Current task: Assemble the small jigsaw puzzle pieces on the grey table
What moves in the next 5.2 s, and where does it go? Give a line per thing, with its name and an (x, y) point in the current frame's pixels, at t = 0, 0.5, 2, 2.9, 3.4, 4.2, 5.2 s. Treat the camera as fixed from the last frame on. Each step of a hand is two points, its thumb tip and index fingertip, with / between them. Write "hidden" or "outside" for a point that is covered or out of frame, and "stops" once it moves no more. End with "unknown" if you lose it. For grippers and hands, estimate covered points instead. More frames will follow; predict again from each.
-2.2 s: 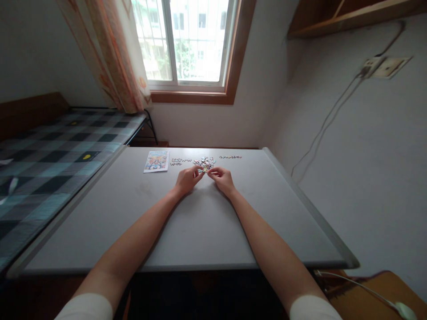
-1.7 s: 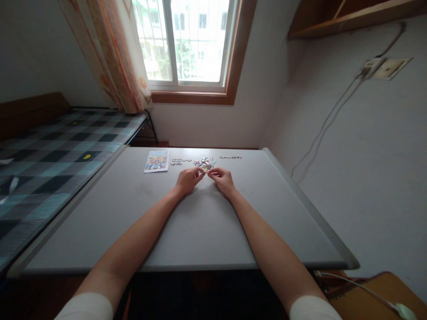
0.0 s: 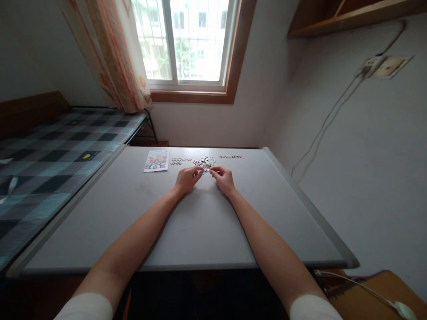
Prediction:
left hand: (202, 172)/(203, 171) (201, 172)/(202, 172) (202, 173)/(203, 172) (202, 176)/(204, 174) (203, 176)/(204, 176) stops
right hand: (210, 170)/(209, 171) (210, 171)/(210, 171) (210, 171)/(209, 171) (211, 174)/(209, 175) (212, 175)/(210, 176) (213, 177)/(211, 180) (212, 180)/(209, 176)

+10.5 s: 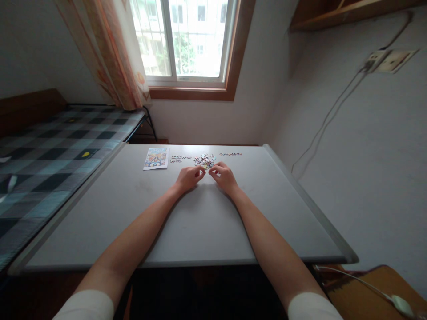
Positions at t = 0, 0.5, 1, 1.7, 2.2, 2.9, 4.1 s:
small dark jigsaw piece: (205, 171) (205, 171) (205, 172) (209, 171) (209, 171) (222, 168) (222, 166)
right hand: (210, 172)/(209, 174) (210, 173)/(209, 174) (207, 174)/(204, 173) (208, 174)/(207, 172) (209, 173)/(206, 172) (223, 170)/(222, 167) (227, 173)/(221, 167)

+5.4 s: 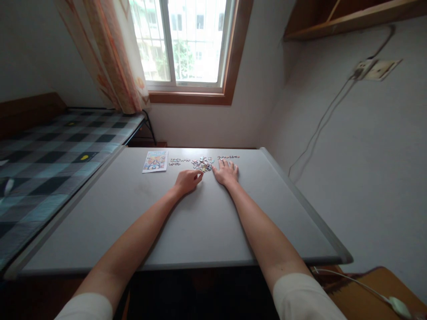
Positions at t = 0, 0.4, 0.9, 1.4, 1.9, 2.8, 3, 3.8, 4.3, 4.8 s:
right hand: (213, 166)/(220, 160) (213, 166)/(220, 160) (213, 166)/(220, 160) (214, 166)/(218, 162) (208, 169)/(212, 167) (205, 174)/(204, 168) (207, 174)/(205, 167) (207, 174)/(207, 170) stops

